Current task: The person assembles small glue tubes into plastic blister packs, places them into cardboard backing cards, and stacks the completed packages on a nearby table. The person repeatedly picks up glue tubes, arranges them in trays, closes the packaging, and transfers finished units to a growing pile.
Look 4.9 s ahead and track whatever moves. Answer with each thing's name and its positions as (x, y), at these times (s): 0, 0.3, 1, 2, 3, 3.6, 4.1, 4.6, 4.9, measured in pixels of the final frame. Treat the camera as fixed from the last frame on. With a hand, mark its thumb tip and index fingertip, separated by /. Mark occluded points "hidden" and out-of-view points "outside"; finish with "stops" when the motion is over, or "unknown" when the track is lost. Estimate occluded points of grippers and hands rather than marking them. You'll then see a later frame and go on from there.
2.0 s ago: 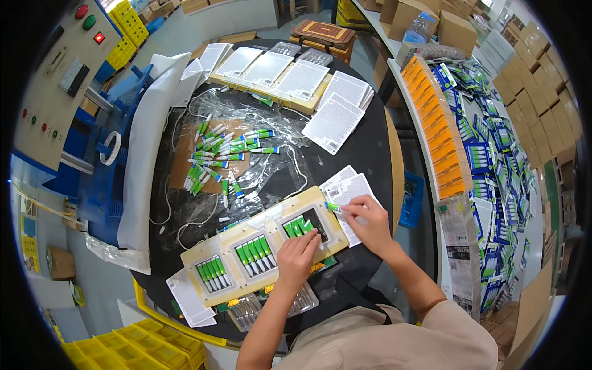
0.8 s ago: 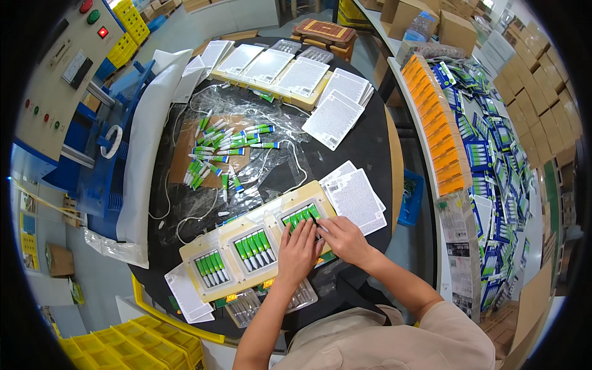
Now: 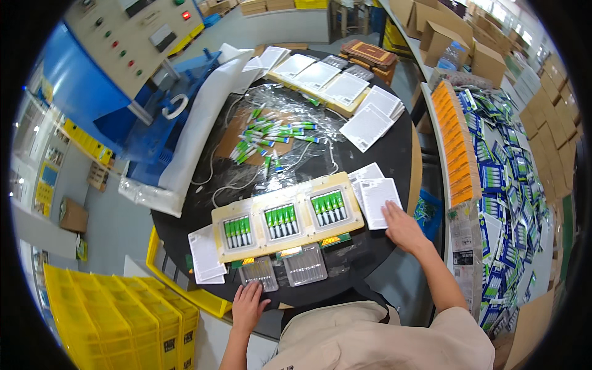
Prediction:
white backing card: (381, 203) (308, 208) (288, 225) (288, 225) (288, 225) (286, 219) (285, 216) (227, 221) (227, 221)
white backing card: (365, 185) (365, 185) (365, 185) (342, 199) (334, 211) stops
white backing card: (206, 253) (206, 253) (206, 253) (208, 249) (240, 234) (237, 236) (237, 236) (237, 236) hidden
glue blister pack with white back: (346, 89) (346, 89) (346, 89) (346, 89) (346, 89) (346, 89) (346, 89) (346, 89) (353, 181)
left hand: (267, 298)/(260, 285) (265, 294)/(263, 287) (267, 292)/(268, 288) (219, 274)/(212, 258) (267, 256)/(258, 233) (300, 252)/(299, 229) (291, 240)/(285, 218) (188, 288)/(196, 283) (219, 296)/(233, 286)
right hand: (389, 228)/(384, 207) (327, 236)/(315, 220) (300, 251)/(288, 234) (347, 227)/(342, 211) (319, 223)/(322, 198) (324, 217)/(326, 193) (410, 193)/(408, 193) (356, 285)/(354, 287) (388, 214)/(379, 197)

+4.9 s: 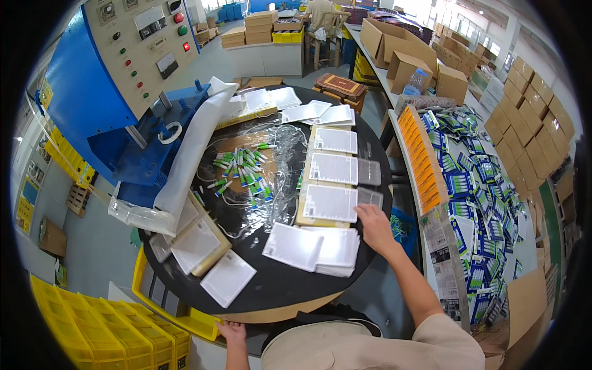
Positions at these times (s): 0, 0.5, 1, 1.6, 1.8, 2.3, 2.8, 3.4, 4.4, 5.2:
glue blister pack with white back: (330, 203) (268, 247) (294, 221) (324, 202) (331, 195) (453, 202) hidden hidden hidden hidden
glue blister pack with white back: (334, 169) (334, 169) (295, 225) (324, 207) (329, 199) (451, 208) hidden hidden hidden hidden
glue blister pack with white back: (336, 141) (336, 141) (336, 141) (327, 212) (329, 204) (451, 215) hidden hidden hidden hidden
clear plastic blister tray: hidden hidden (274, 295) (274, 295) (274, 295) (282, 294) (284, 293) (284, 292) (240, 251) (241, 252)
clear plastic blister tray: (368, 172) (368, 172) (368, 172) (368, 172) (368, 172) (368, 172) (302, 271) (301, 270) (279, 233) (279, 233)
clear plastic blister tray: hidden hidden hidden hidden hidden hidden hidden hidden (305, 268) (321, 209)
left hand: (210, 320)/(222, 310) (174, 287)/(182, 281) (174, 285)/(182, 281) (223, 301)/(218, 295) (250, 298)/(247, 292) (286, 313)/(279, 302) (277, 312)/(277, 308) (263, 308)/(260, 304) (256, 271)/(249, 262) (318, 290)/(299, 266)
right hand: (365, 226)/(356, 211) (274, 272)/(259, 261) (293, 259)/(295, 246) (320, 242)/(323, 229) (334, 222)/(338, 215) (463, 225)/(458, 219) (310, 291)/(310, 282) (314, 283)/(313, 281) (317, 289)/(312, 279) (338, 222)/(336, 219)

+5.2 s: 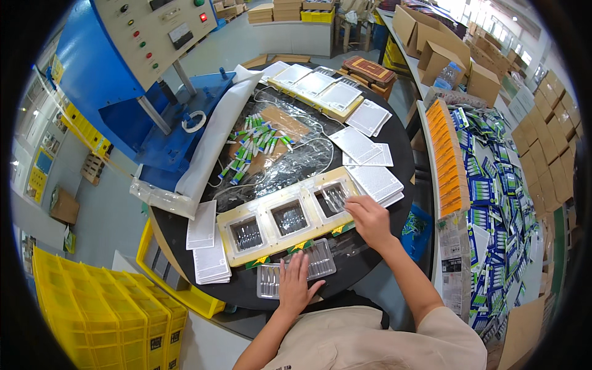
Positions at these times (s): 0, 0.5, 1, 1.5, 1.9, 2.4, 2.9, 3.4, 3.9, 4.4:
green and white glue tube: hidden (223, 168) (226, 169) (230, 233) (232, 232) (230, 232) stops
green and white glue tube: hidden hidden (242, 181) (245, 175) (243, 224) (234, 231) (228, 225) stops
green and white glue tube: hidden hidden hidden hidden hidden hidden (249, 193) (250, 228) (245, 230) (245, 230)
green and white glue tube: hidden hidden hidden hidden (234, 174) (234, 174) (236, 167) (223, 177) (221, 244) (254, 228)
green and white glue tube: hidden hidden hidden hidden hidden hidden hidden (239, 167) (239, 167) (268, 191)
left hand: (322, 282)/(304, 256) (236, 217)/(230, 206) (228, 177)/(227, 173) (242, 246)/(238, 239) (254, 252)/(244, 242) (251, 254)/(242, 240) (239, 168)/(235, 164) (228, 181)/(226, 179) (221, 245)/(222, 241) (261, 245)/(260, 236)
right hand: (352, 214)/(350, 211) (337, 219)/(338, 216) (252, 174)/(248, 171) (258, 176)/(252, 171) (263, 235)/(255, 224) (255, 233)/(245, 224) (259, 199)/(257, 194) (263, 242)/(255, 230) (251, 212)/(249, 204) (277, 197)/(274, 190)

